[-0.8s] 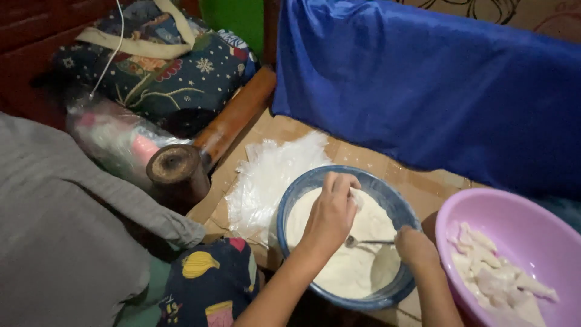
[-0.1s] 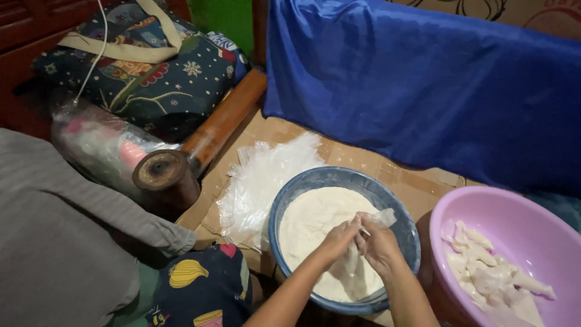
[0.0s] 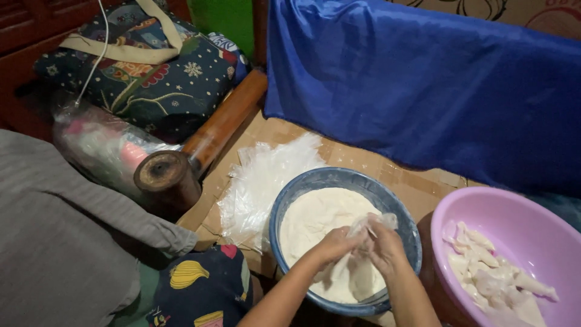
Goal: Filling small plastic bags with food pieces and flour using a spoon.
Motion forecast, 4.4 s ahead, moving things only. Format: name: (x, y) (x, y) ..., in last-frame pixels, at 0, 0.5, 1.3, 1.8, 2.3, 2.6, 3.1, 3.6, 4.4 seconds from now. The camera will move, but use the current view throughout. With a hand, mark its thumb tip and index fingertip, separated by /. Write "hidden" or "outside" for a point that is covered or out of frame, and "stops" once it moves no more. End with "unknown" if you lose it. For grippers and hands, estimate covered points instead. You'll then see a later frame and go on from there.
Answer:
small plastic bag of flour: (354, 243) (331, 259) (367, 235) (352, 232) (358, 216) (352, 216) (358, 225) (357, 216) (350, 229)
left hand: (362, 234)/(361, 244) (341, 256)/(331, 259) (347, 225)/(350, 224) (342, 220)/(345, 218) (349, 216)/(355, 210) (346, 225)/(351, 214) (349, 225)/(352, 221) (358, 218)/(359, 220) (353, 219)/(345, 222)
right hand: (375, 220)/(371, 216) (354, 250)/(352, 241) (353, 232)/(351, 224) (353, 228)/(353, 226) (364, 220)/(378, 207) (349, 230)/(352, 224) (360, 229)/(363, 220) (371, 219)/(366, 215) (355, 228)/(359, 223)

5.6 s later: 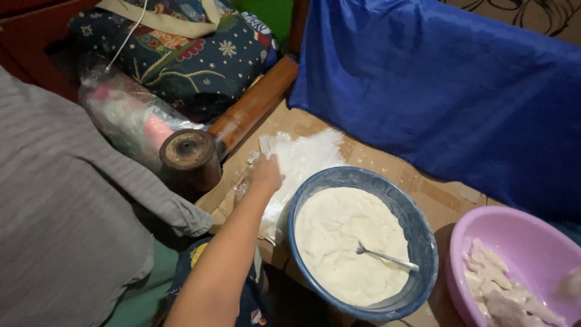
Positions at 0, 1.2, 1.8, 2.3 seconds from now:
small empty clear plastic bag: hidden (243, 191) (366, 190) (369, 238)
left hand: (284, 176)/(274, 159) (270, 190)/(267, 187) (368, 223)/(374, 224) (367, 234)/(360, 224)
right hand: (538, 246)/(546, 231) (455, 271)/(459, 263) (401, 260)/(410, 224) (387, 246)/(380, 245)

